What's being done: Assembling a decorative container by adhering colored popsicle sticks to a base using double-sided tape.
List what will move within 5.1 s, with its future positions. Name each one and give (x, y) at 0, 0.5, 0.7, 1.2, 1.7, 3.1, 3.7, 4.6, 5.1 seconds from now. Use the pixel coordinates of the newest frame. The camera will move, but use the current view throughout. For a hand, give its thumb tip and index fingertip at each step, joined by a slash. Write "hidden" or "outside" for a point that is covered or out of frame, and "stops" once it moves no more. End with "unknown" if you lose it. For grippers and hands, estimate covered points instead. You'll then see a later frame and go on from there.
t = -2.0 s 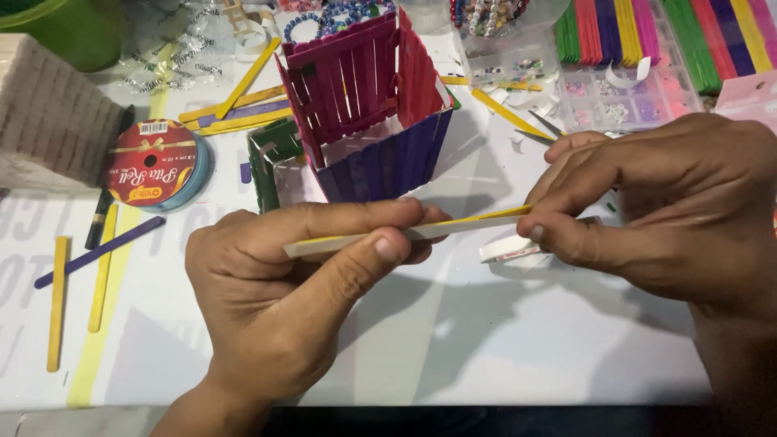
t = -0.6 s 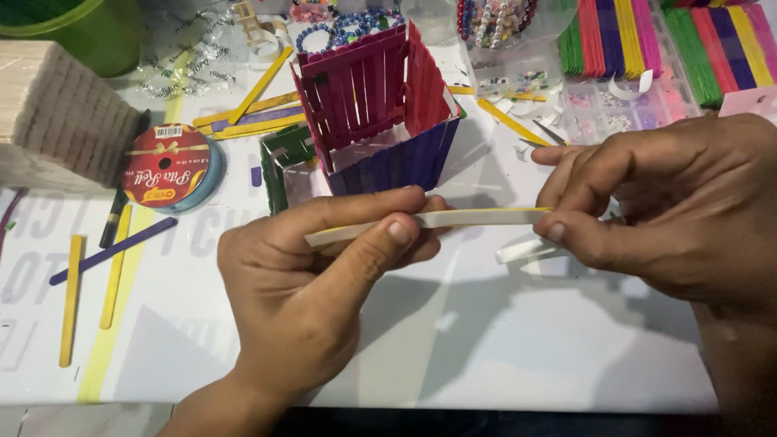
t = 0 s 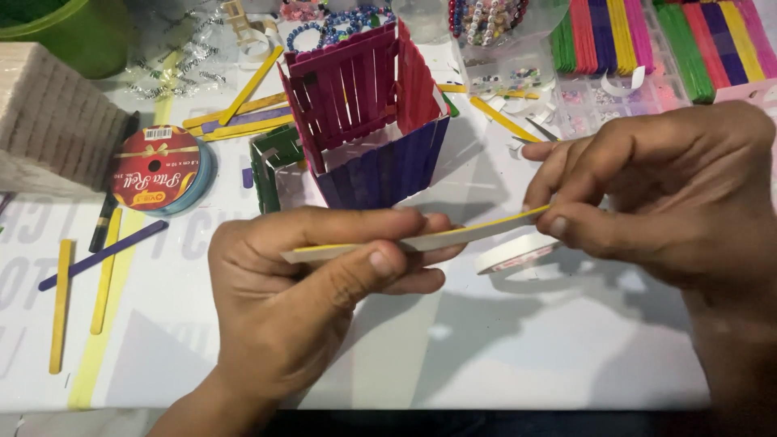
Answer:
yellow popsicle stick: (419, 239) (455, 282) (485, 329) (482, 246) (465, 225) (453, 289) (461, 263) (454, 278) (459, 285)
black and red scissors: (540, 134) (540, 134) (540, 134) (540, 134) (540, 134) (685, 288) (622, 272) (609, 274) (602, 278)
left hand: (396, 258)/(413, 224) (425, 288)/(450, 262) outside/(464, 331) (492, 268)/(472, 287) (476, 241)/(465, 242) (481, 245)/(511, 218) (485, 254)/(514, 201) (487, 260)/(514, 218) (491, 272)/(516, 221)
right hand: (537, 224)/(564, 213) (567, 298)/(576, 286) (571, 315)/(616, 305) (500, 249)/(501, 243) (646, 122)/(630, 29) (728, 275)/(667, 324) (636, 294)/(615, 300) (647, 333)/(621, 306) (644, 336)/(616, 311)

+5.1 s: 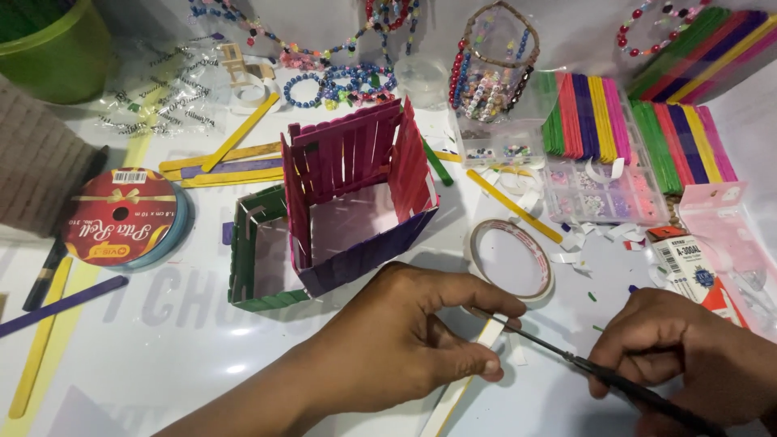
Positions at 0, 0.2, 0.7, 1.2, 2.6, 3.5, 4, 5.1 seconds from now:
yellow popsicle stick: (463, 381) (461, 379) (465, 385) (467, 400) (465, 372) (497, 326) (573, 299) (536, 251)
black and red scissors: (595, 369) (593, 369) (594, 374) (583, 394) (613, 359) stops
left hand: (497, 370)/(522, 315) (499, 366)/(520, 313) (505, 379)/(524, 323) (507, 396)/(533, 323) (496, 374)/(496, 357) (491, 353)/(510, 276) (511, 350)/(501, 355) (473, 306)/(461, 327)
right hand: (635, 434)/(601, 396) outside/(594, 392) outside/(599, 410) (606, 427)/(598, 423) (523, 340)/(500, 316) (511, 322)/(509, 310) (641, 258)/(626, 261) (605, 196)/(603, 197)

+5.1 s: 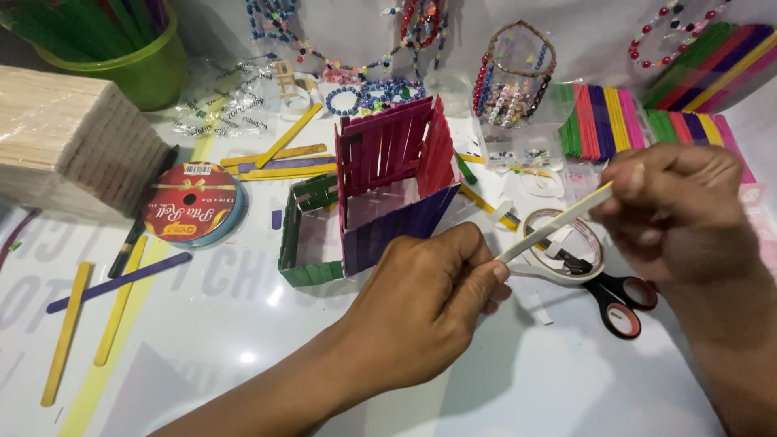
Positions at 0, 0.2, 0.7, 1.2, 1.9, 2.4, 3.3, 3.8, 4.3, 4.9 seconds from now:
yellow popsicle stick: (555, 225) (553, 229) (565, 229) (539, 265) (529, 267) (530, 262) (531, 271) (523, 260) (529, 260) (521, 261)
left hand: (499, 267)/(488, 289) (502, 286)/(483, 307) (507, 291)/(491, 306) (531, 290)/(529, 316) (535, 293)/(546, 277) (527, 284)/(536, 296) (524, 290)/(529, 304) (519, 278)/(527, 290) (525, 277)/(535, 286) (523, 275)/(532, 286)
right hand: (618, 179)/(616, 180) (699, 131)/(703, 154) (592, 204)/(589, 217) (555, 253)/(558, 252) (539, 244)/(540, 234) (568, 221)/(539, 242) (560, 251)/(544, 260) (539, 252)/(534, 243) (538, 273)/(538, 252) (532, 251)/(544, 252)

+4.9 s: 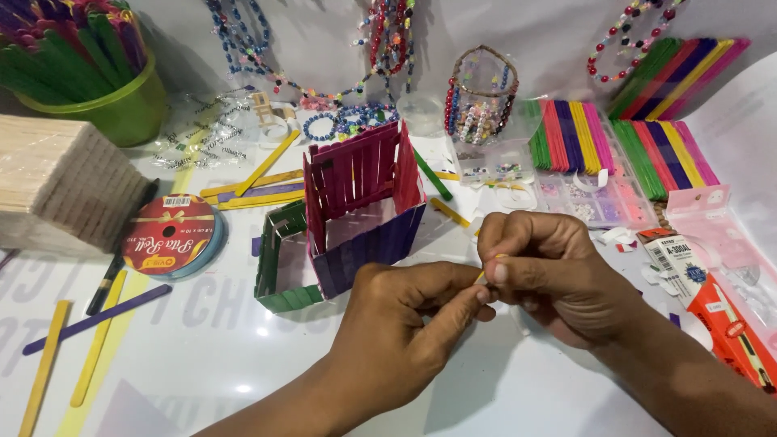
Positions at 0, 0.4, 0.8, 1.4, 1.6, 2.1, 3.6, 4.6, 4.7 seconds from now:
yellow popsicle stick: (482, 278) (490, 264) (476, 263) (481, 266) (485, 272) (461, 299) (437, 282) (428, 246) (426, 239)
white tape backing strip: hidden hidden hidden hidden hidden (476, 260) (545, 330) hidden hidden
left hand: (482, 292)/(494, 303) (479, 290)/(500, 283) (476, 284)/(488, 275) (478, 289)/(483, 266) (487, 295)/(493, 274) (482, 281)/(488, 267) (380, 272)/(397, 230) (347, 216)/(335, 180) (344, 214)/(333, 179)
right hand: (493, 268)/(506, 268) (481, 277)/(497, 262) (493, 245)/(508, 248) (498, 244)/(509, 251) (501, 253)/(514, 254) (490, 275)/(505, 270) (622, 348)/(605, 356) (502, 295)/(519, 277) (519, 291)/(518, 288)

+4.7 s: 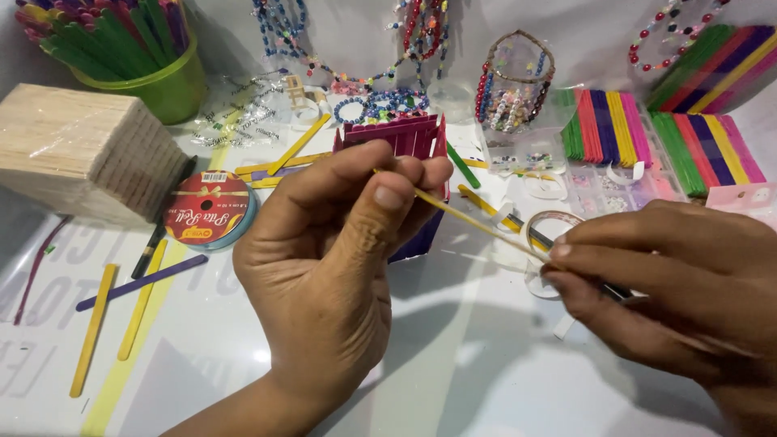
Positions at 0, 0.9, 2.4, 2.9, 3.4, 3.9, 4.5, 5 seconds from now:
yellow popsicle stick: (465, 218) (386, 305) (433, 244) (419, 309) (409, 295) (401, 301) (405, 289) (416, 305)
multicolored popsicle stick container: (391, 155) (391, 155) (345, 245) (346, 233) (357, 218) (369, 222) (400, 217) (381, 214)
left hand: (391, 188)/(380, 154) (311, 290)/(294, 257) (359, 292)/(361, 306) (354, 269)/(371, 297) (363, 311)/(392, 301) (358, 322)/(380, 310) (368, 313)/(384, 312) (358, 286)/(373, 307)
right hand: (553, 277)/(554, 272) (448, 299)/(437, 296) (509, 232)/(517, 240) (486, 254)/(487, 266) (483, 258)/(485, 269) (480, 260)/(471, 270) (469, 240)/(481, 262) (484, 251)/(494, 267)

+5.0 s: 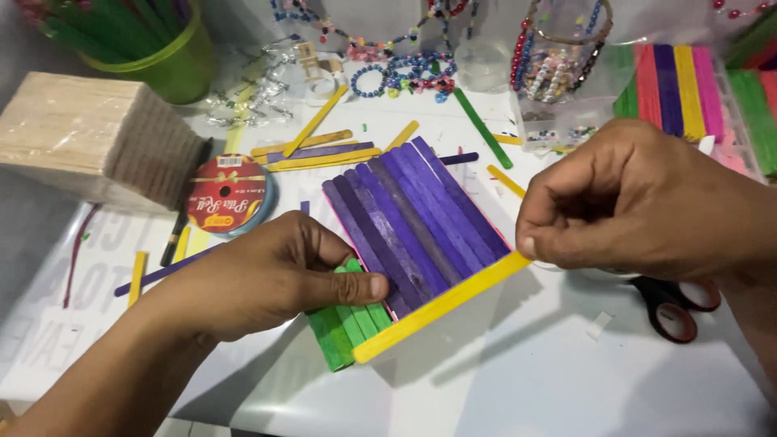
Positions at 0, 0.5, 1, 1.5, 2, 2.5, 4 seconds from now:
yellow popsicle stick: (443, 305) (429, 298) (428, 289) stops
left hand: (383, 293)/(398, 310) (382, 314)/(405, 300) (382, 323)/(402, 306) (383, 325)/(402, 310) (380, 330)/(407, 305) (381, 335)/(406, 304) (390, 325)/(412, 303)
right hand: (519, 251)/(531, 267) (498, 244)/(509, 264) (502, 241)/(507, 259) (500, 241)/(517, 262) (504, 247)/(509, 265) (504, 248)/(514, 269) (508, 235)/(525, 257)

